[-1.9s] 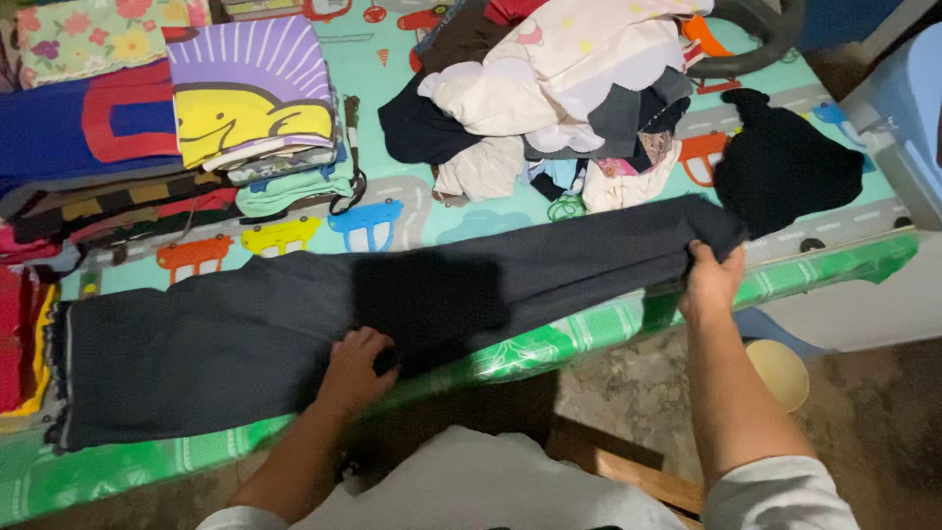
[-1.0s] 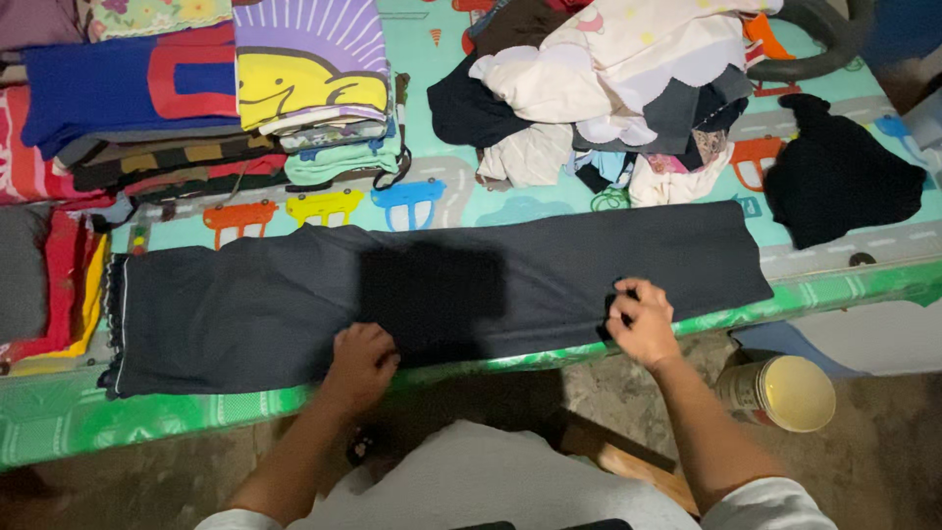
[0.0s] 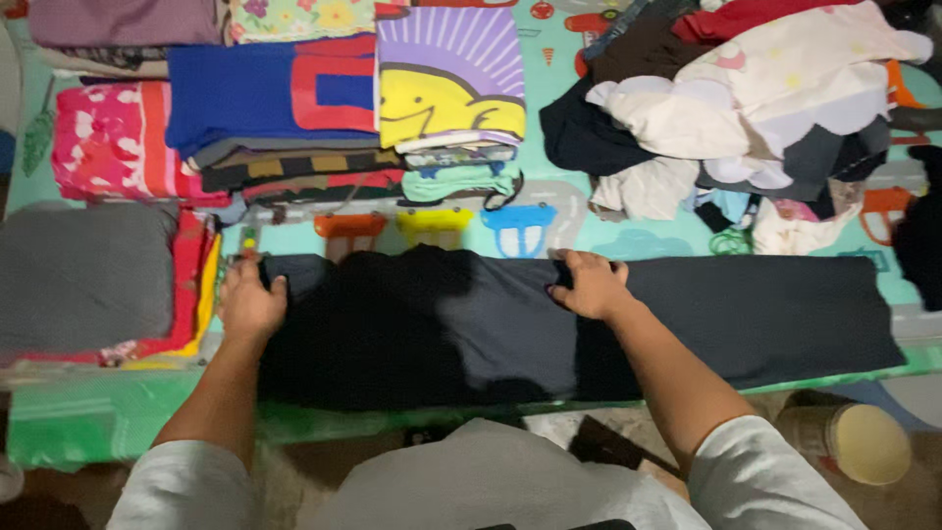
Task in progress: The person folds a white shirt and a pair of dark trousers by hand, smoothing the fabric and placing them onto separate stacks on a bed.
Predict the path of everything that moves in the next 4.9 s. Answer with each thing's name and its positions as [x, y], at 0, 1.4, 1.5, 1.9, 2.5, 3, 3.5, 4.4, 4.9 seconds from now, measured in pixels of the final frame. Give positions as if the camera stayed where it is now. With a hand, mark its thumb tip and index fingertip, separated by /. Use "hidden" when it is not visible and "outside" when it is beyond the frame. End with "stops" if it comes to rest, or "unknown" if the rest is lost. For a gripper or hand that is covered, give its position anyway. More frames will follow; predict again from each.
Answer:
dark trousers: [567, 327] [548, 341] [560, 334] [578, 329] [527, 333] [514, 321] [519, 326] [531, 320] [535, 317]
left hand: [283, 280]/[254, 254] [277, 286]/[274, 277] [281, 288]/[290, 280] [260, 274]/[257, 272] [372, 307]/[364, 274] [462, 250]/[470, 247] [479, 261]/[470, 255] [507, 265]/[502, 260] [515, 269]/[504, 265]
right hand: [554, 293]/[564, 254] [440, 285]/[440, 262] [442, 282]/[437, 246] [461, 277]/[446, 249] [538, 304]/[553, 266] [624, 336]/[659, 305] [665, 347]/[696, 313] [713, 366]/[745, 334] [820, 364]/[829, 377]

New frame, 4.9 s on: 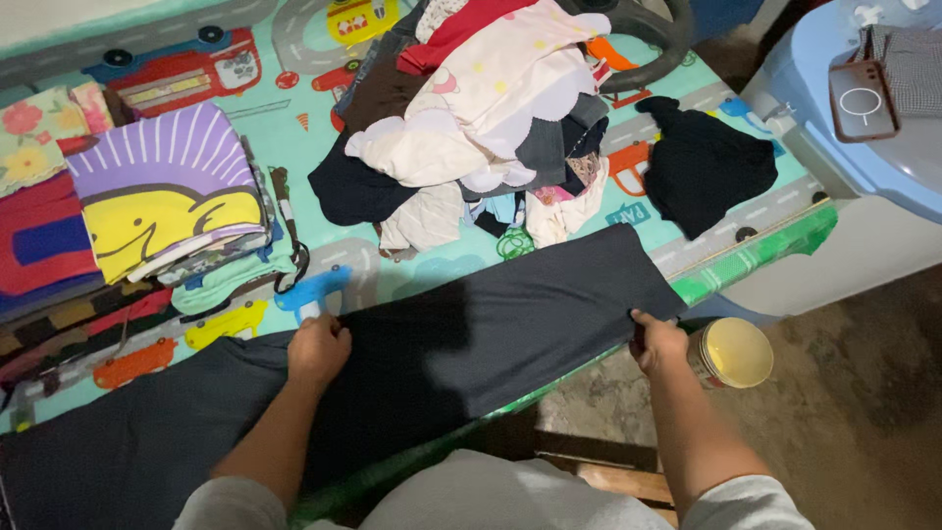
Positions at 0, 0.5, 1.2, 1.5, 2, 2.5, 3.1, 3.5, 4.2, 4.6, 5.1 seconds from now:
dark trousers: [383, 368] [364, 394] [306, 411] [274, 409] [238, 418] [232, 422] [247, 424] [286, 403] [319, 392] stops
left hand: [346, 329]/[335, 327] [433, 273]/[447, 290] [342, 294]/[365, 301] [258, 330]/[293, 333] [62, 406]/[122, 403] [66, 464]/[108, 452] [79, 477]/[96, 478] [112, 451]/[123, 458] [158, 436]/[126, 430] [270, 433]/[252, 393] [225, 439]/[190, 407]
right hand: [638, 311]/[651, 317] [521, 318]/[513, 293] [480, 379]/[488, 309] [479, 386]/[480, 325] [437, 408]/[445, 348] [421, 418]/[423, 370] [414, 344]/[436, 323] [462, 314]/[467, 316] [411, 361]/[414, 320] [373, 385]/[365, 342] [440, 329]/[475, 285]

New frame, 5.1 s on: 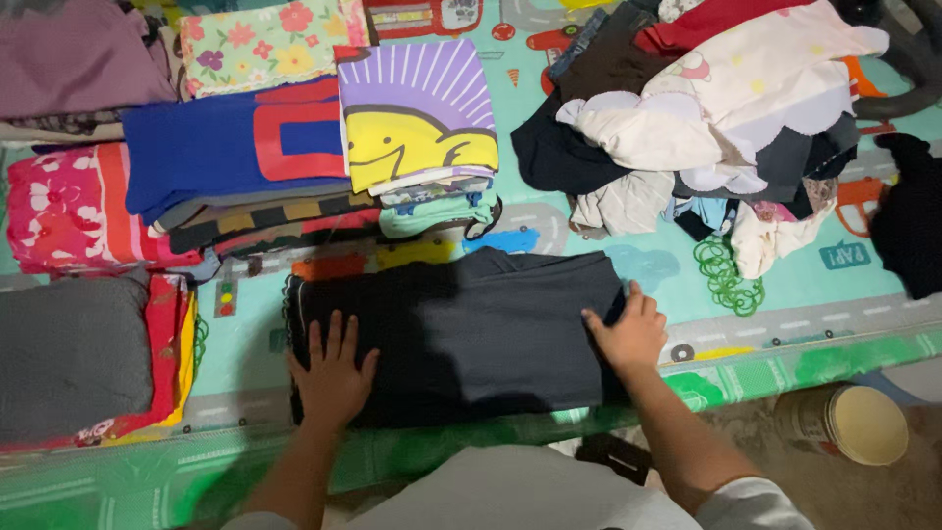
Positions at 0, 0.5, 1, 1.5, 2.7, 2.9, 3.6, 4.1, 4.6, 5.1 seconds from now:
dark trousers: [456, 342] [458, 338] [435, 332] [414, 329] [471, 349] [525, 338] [516, 346] [514, 343] [514, 339] [473, 302]
left hand: [375, 356]/[352, 319] [415, 374]/[396, 329] [440, 310]/[445, 297] [422, 315]/[416, 310] [446, 289]/[419, 292] [470, 312]/[472, 305] [472, 244]/[480, 237] [471, 254]/[448, 234] [477, 268]/[450, 240] [398, 258]/[398, 248]
right hand: [585, 316]/[630, 282] [595, 340]/[596, 304] [518, 324]/[521, 261] [474, 392]/[469, 337] [582, 312]/[586, 298] [643, 266]/[645, 252] [613, 272]/[614, 282] [588, 275]/[617, 276] [585, 282]/[597, 275] [542, 238]/[537, 239]

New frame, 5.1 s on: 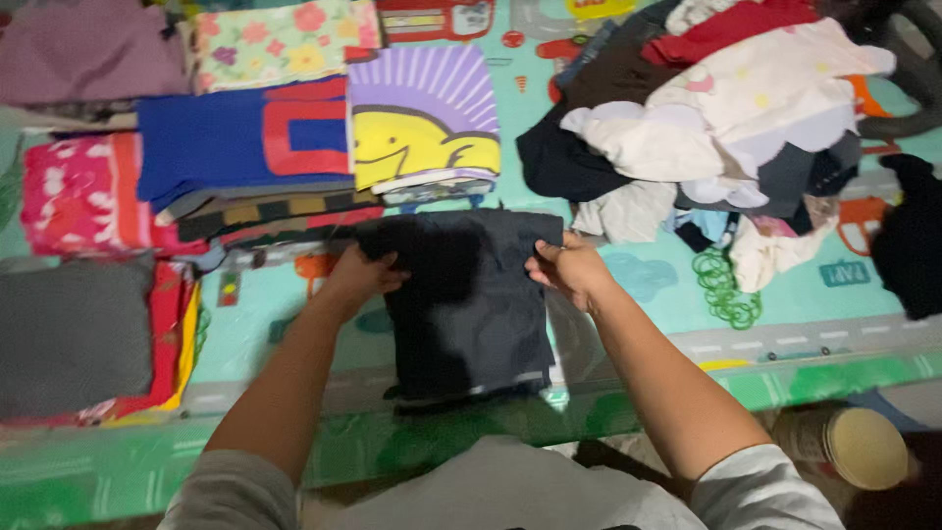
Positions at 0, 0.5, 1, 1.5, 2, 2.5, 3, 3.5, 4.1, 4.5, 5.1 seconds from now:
dark trousers: [468, 305] [461, 321] [462, 334] [455, 341] [456, 334] [454, 333] [461, 336] [458, 339] [454, 338] stops
left hand: [395, 259]/[397, 249] [368, 345]/[394, 326] [396, 348]/[374, 319] [381, 367]/[373, 386] [389, 383]/[376, 399] [356, 381]/[347, 392] [371, 301]/[367, 308] [365, 295]/[360, 306] [347, 307]/[344, 311] [342, 316]/[340, 323] [393, 401]/[370, 408]
right hand: [538, 244]/[534, 244] [555, 288]/[541, 297] [521, 308]/[537, 301] [525, 323]/[547, 334] [532, 343]/[549, 362] [544, 337]/[558, 350] [513, 267]/[530, 268] [511, 263]/[527, 271] [520, 259]/[528, 267] [521, 266]/[536, 275] [532, 355]/[555, 353]

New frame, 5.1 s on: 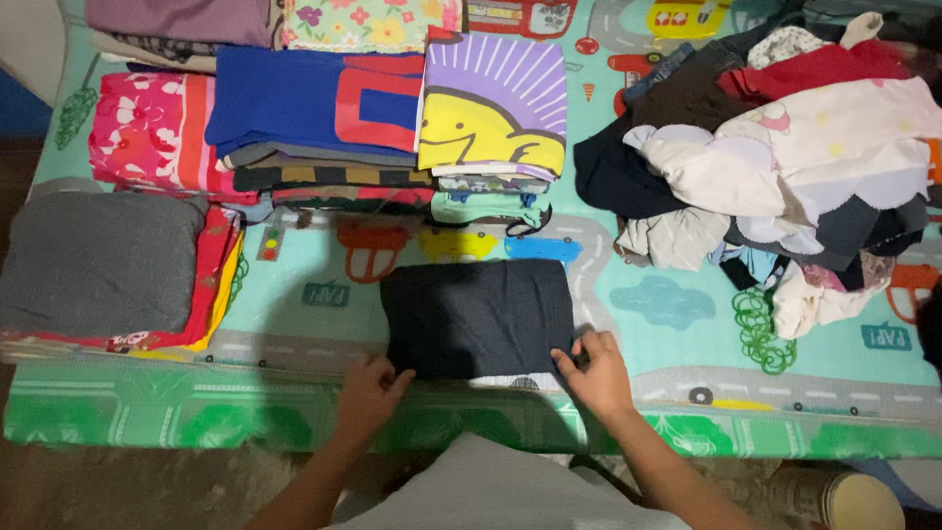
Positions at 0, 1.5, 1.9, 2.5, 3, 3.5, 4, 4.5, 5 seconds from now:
dark trousers: [478, 319] [479, 312] [476, 311] [479, 318] [476, 324] [474, 331] [478, 333] [474, 327] [357, 281]
left hand: [411, 377]/[387, 380] [387, 353]/[397, 362] [387, 346]/[386, 351] [385, 342]/[366, 330] [391, 278]/[390, 279] [374, 283]/[371, 288] [417, 313]/[384, 321] [423, 317]/[411, 321] [277, 274]/[270, 260]
right hand: [556, 354]/[579, 355] [579, 343]/[584, 347] [575, 346]/[579, 349] [590, 323]/[591, 327] [548, 264]/[562, 271] [559, 265]/[569, 273] [543, 287]/[571, 288] [527, 313]/[529, 312] [417, 265]/[429, 254]

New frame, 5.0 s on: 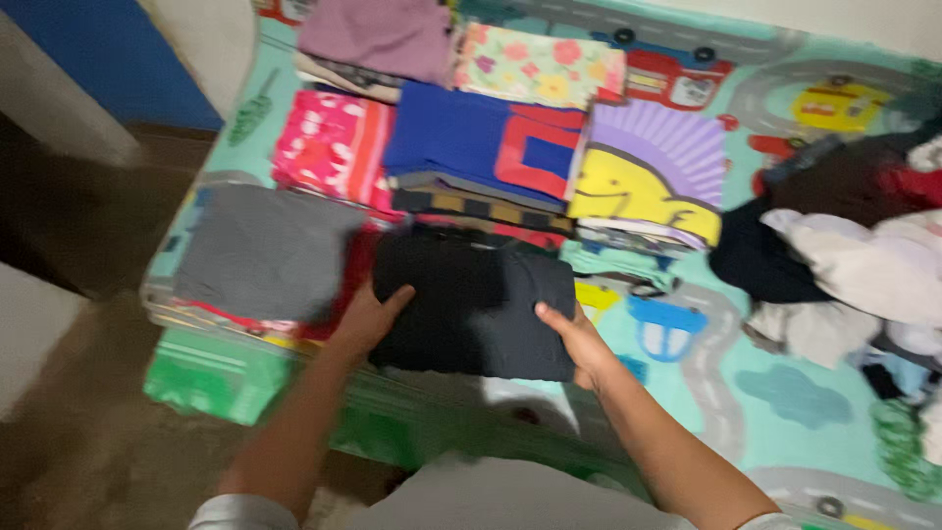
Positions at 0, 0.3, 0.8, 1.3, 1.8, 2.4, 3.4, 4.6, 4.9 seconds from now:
dark trousers: [471, 306] [355, 260] [308, 270] [310, 266] [321, 307] [343, 266] [321, 237] [311, 267] [311, 267]
left hand: [412, 287]/[400, 272] [270, 226]/[260, 218] [233, 234]/[223, 222] [242, 217]/[214, 190] [276, 267]/[307, 240] [283, 247]/[307, 227] [213, 233]/[251, 233] [277, 253]/[257, 217] [280, 256]/[258, 217]
right hand: [541, 305]/[545, 295] [430, 253]/[426, 252] [360, 259]/[376, 256] [358, 275]/[383, 240] [393, 261]/[384, 247] [407, 216]/[367, 239] [374, 263]/[373, 248] [324, 285]/[356, 218] [326, 285]/[358, 223]

